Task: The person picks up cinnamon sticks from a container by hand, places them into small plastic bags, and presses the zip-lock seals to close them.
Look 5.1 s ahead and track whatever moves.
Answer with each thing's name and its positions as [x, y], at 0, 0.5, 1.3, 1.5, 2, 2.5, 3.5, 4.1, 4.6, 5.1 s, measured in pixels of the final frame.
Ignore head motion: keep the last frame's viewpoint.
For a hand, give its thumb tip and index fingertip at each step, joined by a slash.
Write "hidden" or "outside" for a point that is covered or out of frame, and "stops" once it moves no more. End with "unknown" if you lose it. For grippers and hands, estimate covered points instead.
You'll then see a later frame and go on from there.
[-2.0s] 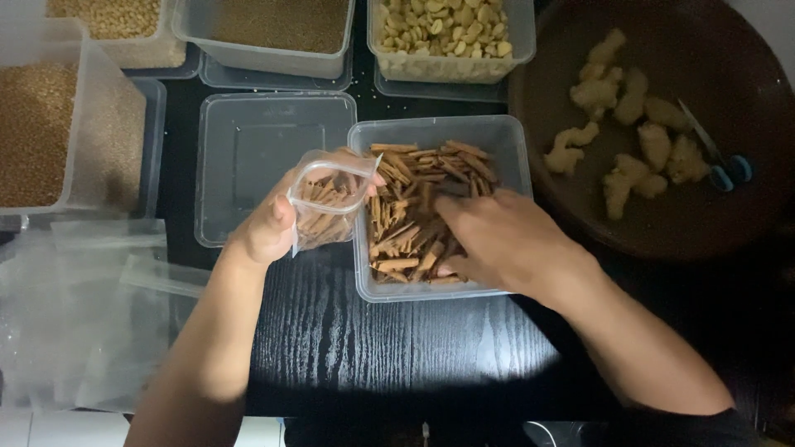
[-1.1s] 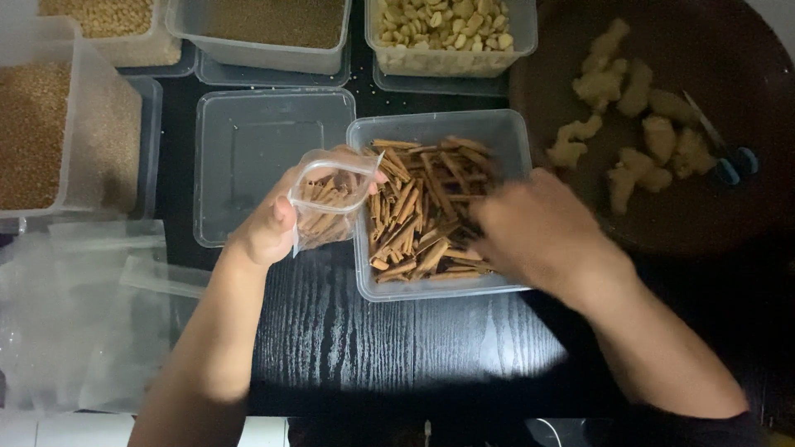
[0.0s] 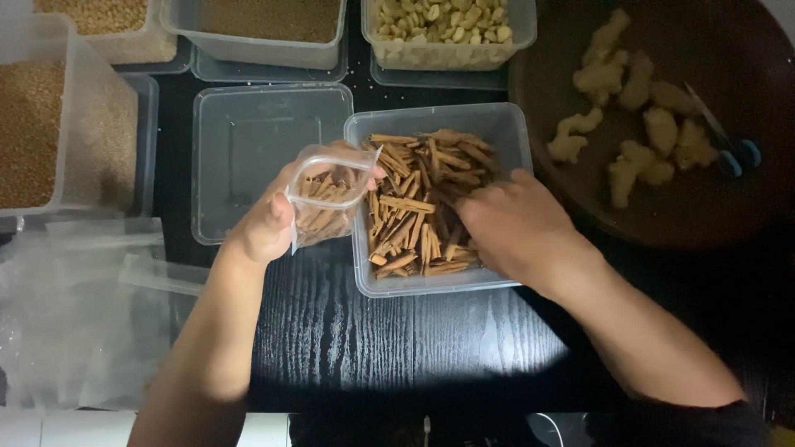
small clear zip-lock bag of cinnamon sticks: [329, 196] [329, 197] [322, 200] [310, 204] [300, 208] [282, 223] [305, 203] [323, 194] stops
short cinnamon stick: hidden hidden [428, 189] [417, 167] [312, 159] hidden hidden hidden hidden hidden
left hand: [270, 200]/[367, 157] [269, 199]/[368, 156] [260, 203]/[363, 165] [253, 202]/[356, 170] [247, 208]/[362, 150] [247, 205]/[352, 170] [258, 206]/[360, 177] [264, 199]/[369, 163] stops
right hand: [478, 236]/[480, 236] [458, 200]/[471, 201] [445, 195]/[439, 185] [439, 165]/[429, 152] [336, 149]/[321, 134] [291, 201]/[248, 182] [435, 137]/[430, 130] [442, 165]/[425, 147] [439, 193]/[384, 184] [441, 177]/[443, 180]

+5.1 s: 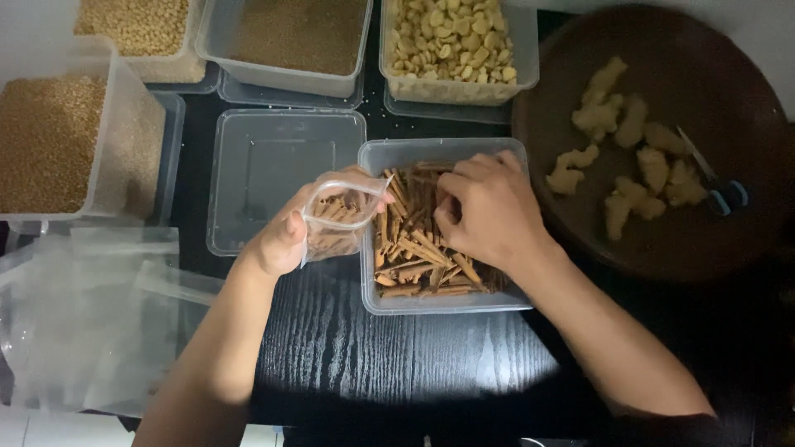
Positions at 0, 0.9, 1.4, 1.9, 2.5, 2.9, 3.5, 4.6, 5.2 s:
small clear zip-lock bag of cinnamon sticks: [339, 217] [338, 220] [335, 220] [332, 216] [334, 214] [333, 218] [323, 223] [301, 245] [304, 243]
long cinnamon stick: hidden hidden hidden hidden [434, 170] [422, 173] [390, 182] hidden hidden
left hand: [287, 219]/[385, 186] [290, 219]/[385, 187] [290, 216]/[380, 185] [288, 217]/[384, 185] [287, 216]/[381, 182] [285, 219]/[382, 186] [281, 221]/[371, 199] [285, 227]/[362, 217] [285, 222]/[360, 214]
right hand: [447, 204]/[449, 206] [430, 220]/[448, 229] [406, 204]/[411, 196] [420, 200]/[431, 189] [433, 175]/[429, 169] [450, 166]/[429, 159] [419, 163]/[416, 149] [307, 235]/[285, 212] [299, 219]/[280, 212]

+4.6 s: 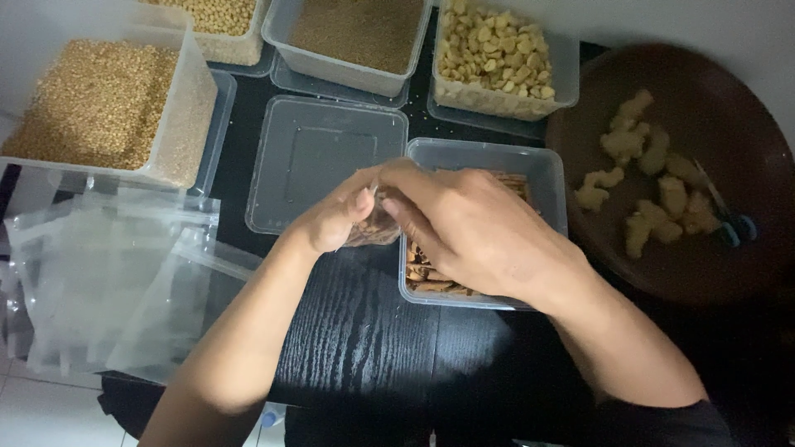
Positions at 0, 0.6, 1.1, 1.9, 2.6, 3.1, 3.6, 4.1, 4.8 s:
small clear zip-lock bag of cinnamon sticks: [373, 221] [374, 220] [382, 189] [396, 191] [395, 191] [395, 193] [406, 188] [394, 191] [394, 191]
left hand: [370, 199]/[425, 203] [368, 195]/[422, 201] [355, 190]/[419, 176] [369, 203]/[427, 162] [363, 198]/[427, 167] [363, 199]/[427, 165] [379, 198]/[435, 173] [362, 200]/[428, 171] [360, 201]/[424, 165]
right hand: [389, 209]/[367, 186] [388, 192]/[363, 185] [475, 159]/[455, 143] [472, 218]/[471, 195] [468, 243]/[460, 220] [508, 211]/[498, 189] [518, 231]/[492, 203] [486, 216]/[481, 190] [490, 241]/[497, 245]

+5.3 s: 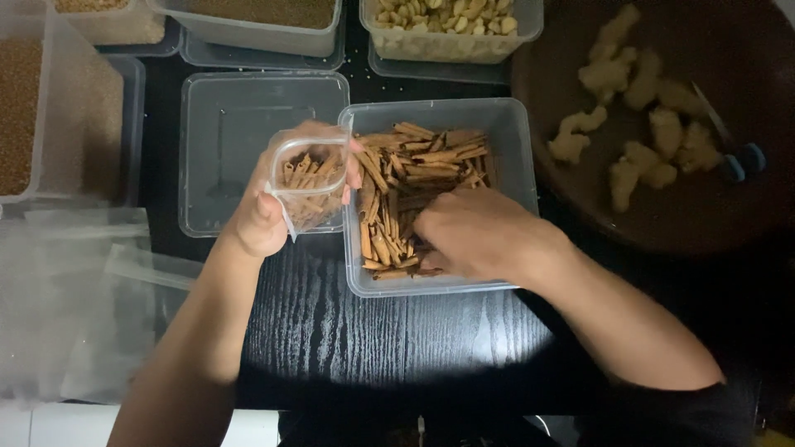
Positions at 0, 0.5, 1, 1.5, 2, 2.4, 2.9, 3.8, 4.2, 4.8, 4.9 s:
small clear zip-lock bag of cinnamon sticks: [311, 181] [309, 179] [311, 181] [310, 182] [314, 190] [305, 199] [279, 219] [306, 187] [312, 180] stops
short cinnamon stick: hidden hidden hidden [414, 182] [403, 134] [327, 158] hidden hidden hidden hidden hidden
left hand: [260, 201]/[350, 137] [263, 200]/[346, 135] [259, 198]/[348, 134] [261, 204]/[345, 136] [277, 206]/[349, 153] [259, 211]/[355, 159] [245, 206]/[341, 163] [255, 195]/[353, 162] [256, 189]/[352, 152] stops
right hand: [422, 263]/[451, 258] [459, 171]/[463, 153] [436, 257]/[442, 260] [422, 199]/[412, 194] [423, 140]/[413, 129] [364, 147]/[349, 142] [278, 206]/[225, 185] [424, 164]/[400, 150] [434, 249]/[383, 252] [431, 254]/[391, 248] [430, 241]/[400, 227]

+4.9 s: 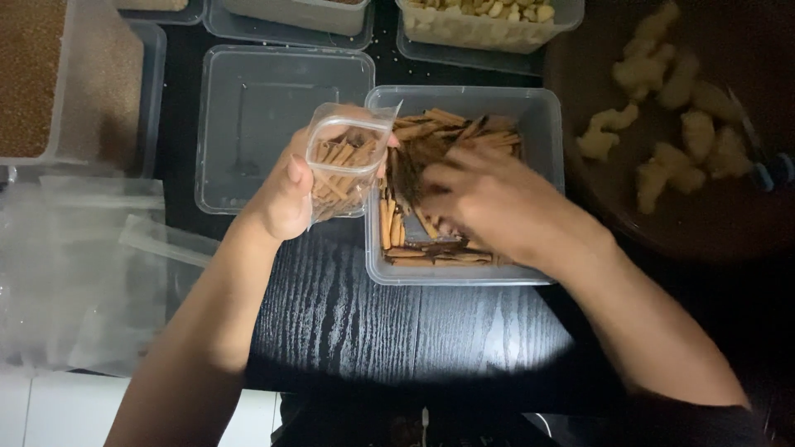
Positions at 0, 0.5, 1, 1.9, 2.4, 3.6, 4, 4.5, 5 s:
small clear zip-lock bag of cinnamon sticks: [345, 163] [346, 160] [348, 162] [347, 162] [348, 162] [347, 161] [344, 161] [331, 166] [322, 172]
thin cinnamon stick: hidden hidden hidden hidden hidden hidden [426, 154] [357, 132] hidden
left hand: [295, 168]/[383, 133] [299, 165]/[380, 132] [298, 170]/[383, 132] [299, 168]/[387, 134] [298, 170]/[389, 136] [301, 163]/[382, 130] [299, 165]/[380, 131] [276, 170]/[383, 139] [276, 163]/[375, 139]
right hand: [451, 234]/[421, 218] [450, 216]/[415, 192] [473, 198]/[450, 190] [439, 240]/[389, 216] [442, 232]/[397, 202] [433, 224]/[412, 212] [435, 161]/[433, 152] [396, 115]/[383, 101] [347, 156]/[296, 132]

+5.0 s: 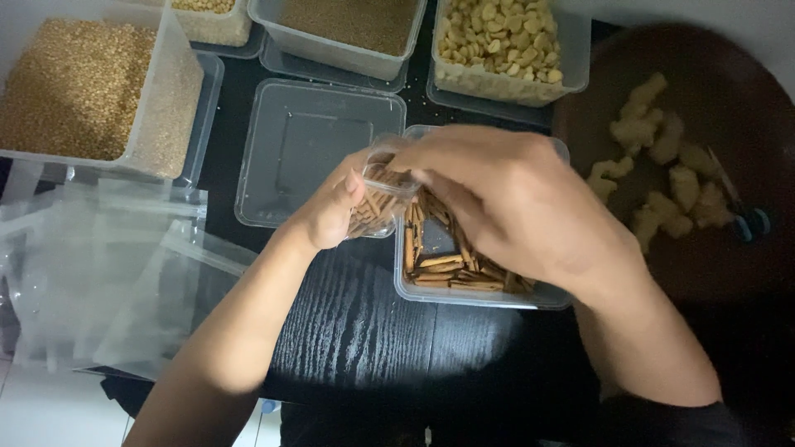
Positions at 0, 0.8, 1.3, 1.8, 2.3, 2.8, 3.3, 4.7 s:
small clear zip-lock bag of cinnamon sticks: [379, 192] [376, 207] [383, 214] [381, 214] [399, 213] [545, 186] [594, 191] [572, 198]
left hand: [350, 181]/[421, 169] [348, 173]/[428, 167] [342, 160]/[429, 175] [343, 161]/[425, 169] [342, 159]/[427, 170] [549, 166]/[559, 119] [605, 170]/[608, 147] [558, 141]/[558, 133]
right hand: [419, 179]/[383, 157] [377, 210]/[363, 187] [398, 221]/[386, 181] [400, 225]/[367, 180] [432, 223]/[430, 173] [608, 174]/[616, 162] [643, 166]/[663, 160] [621, 173]/[696, 111]

